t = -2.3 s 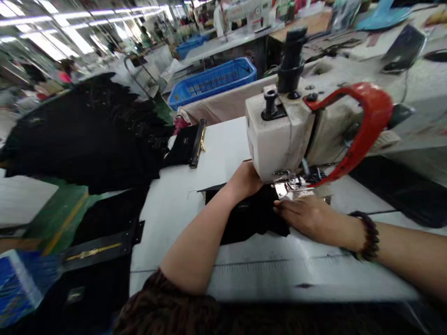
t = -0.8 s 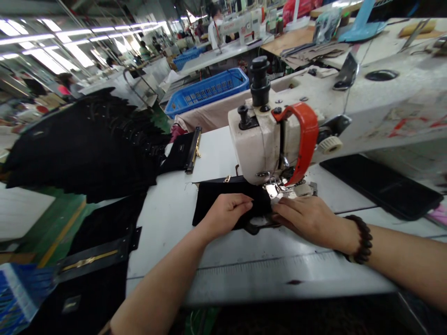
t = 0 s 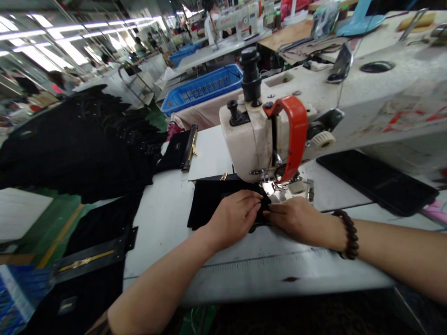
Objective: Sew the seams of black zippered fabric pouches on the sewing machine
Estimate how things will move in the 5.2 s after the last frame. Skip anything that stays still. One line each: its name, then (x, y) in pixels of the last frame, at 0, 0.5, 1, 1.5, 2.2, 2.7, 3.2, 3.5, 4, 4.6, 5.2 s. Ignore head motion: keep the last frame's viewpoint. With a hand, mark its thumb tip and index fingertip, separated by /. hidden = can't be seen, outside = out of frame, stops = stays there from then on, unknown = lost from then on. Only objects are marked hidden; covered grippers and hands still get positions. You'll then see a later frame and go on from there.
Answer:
black zippered fabric pouch: (223, 201) (228, 201) (228, 201) (229, 202) (228, 201) (229, 201) (228, 201) (227, 201) (227, 195) (224, 180) (221, 177)
left hand: (259, 204)/(264, 205) (260, 224)/(269, 220) (261, 224)/(271, 221) (262, 224)/(271, 220) (263, 227)/(269, 220) (265, 228)/(270, 221) (264, 227)/(270, 220) (265, 227)/(269, 220) (260, 221)/(267, 213) (253, 201)/(260, 194) (253, 193)/(258, 188)
right hand: (272, 216)/(266, 218) (278, 232)/(281, 231) (280, 232)/(282, 231) (287, 230)/(284, 232) (290, 232)/(284, 235) (320, 208)/(302, 204) (279, 196)/(279, 195) (283, 228)/(273, 224) (278, 226)/(269, 215) (276, 213)/(267, 198) (274, 213)/(267, 199)

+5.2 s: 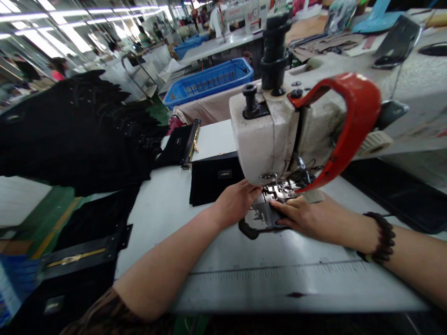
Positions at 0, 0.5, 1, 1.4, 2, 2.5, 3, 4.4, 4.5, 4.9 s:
black zippered fabric pouch: (223, 177) (231, 245) (253, 255) (252, 248) (249, 251) (248, 249) (250, 248) (255, 250) stops
left hand: (256, 195)/(262, 191) (250, 216)/(259, 203) (255, 223)/(264, 207) (271, 298)/(268, 236) (265, 312)/(273, 293) (249, 297)/(245, 306) (245, 284)/(259, 257) (278, 316)/(295, 294) (281, 319)/(295, 295) (289, 327)/(295, 297)
right hand: (279, 219)/(272, 203) (281, 219)/(271, 202) (281, 220)/(271, 203) (294, 230)/(286, 218) (311, 323)/(292, 309) (296, 315)/(286, 308) (298, 309)/(278, 293) outside outside outside

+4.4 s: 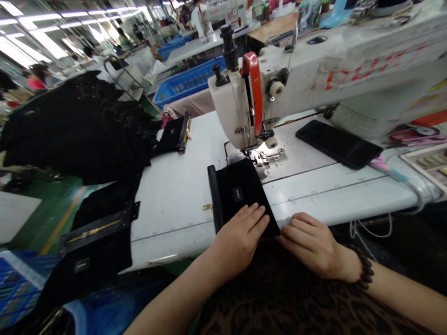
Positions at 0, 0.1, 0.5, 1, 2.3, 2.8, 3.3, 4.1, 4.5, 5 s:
black zippered fabric pouch: (240, 196) (239, 197) (240, 197) (237, 194) (228, 163) (226, 157) (223, 151) (216, 148) (215, 149) (223, 188)
left hand: (256, 232)/(269, 219) (258, 233)/(269, 220) (263, 235)/(269, 221) (259, 235)/(268, 220) (244, 192)/(250, 184) (242, 183)/(248, 176) (240, 177)/(246, 169) (240, 167)/(244, 161) (235, 173)/(230, 165) (254, 209)/(254, 187)
right hand: (283, 236)/(286, 248) (283, 236)/(287, 249) (285, 234)/(289, 246) (284, 229)/(279, 235) (257, 181)/(259, 190) (258, 178)/(256, 181) (255, 171)/(253, 172) (254, 169)/(254, 173) (255, 172)/(254, 172) (266, 192)/(258, 192)

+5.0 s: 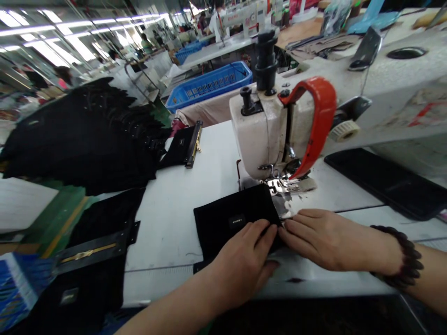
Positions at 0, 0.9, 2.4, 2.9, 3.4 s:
black zippered fabric pouch: (236, 224) (234, 219) (230, 192) stops
left hand: (274, 259)/(275, 228) (274, 244)/(281, 220) (257, 210)/(268, 200) (243, 203)/(266, 193) (256, 207)/(267, 201)
right hand: (292, 242)/(280, 235) (304, 237)/(284, 231) (277, 198)/(271, 200) (278, 197)/(275, 188) (310, 231)/(305, 219)

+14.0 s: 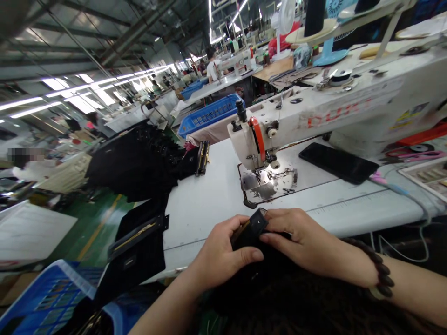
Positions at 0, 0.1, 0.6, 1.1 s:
left hand: (266, 252)/(260, 228) (262, 241)/(259, 224) (251, 223)/(253, 226) (251, 224)/(253, 225)
right hand: (262, 237)/(262, 249) (259, 237)/(262, 251) (257, 229)/(267, 247) (257, 228)/(271, 244)

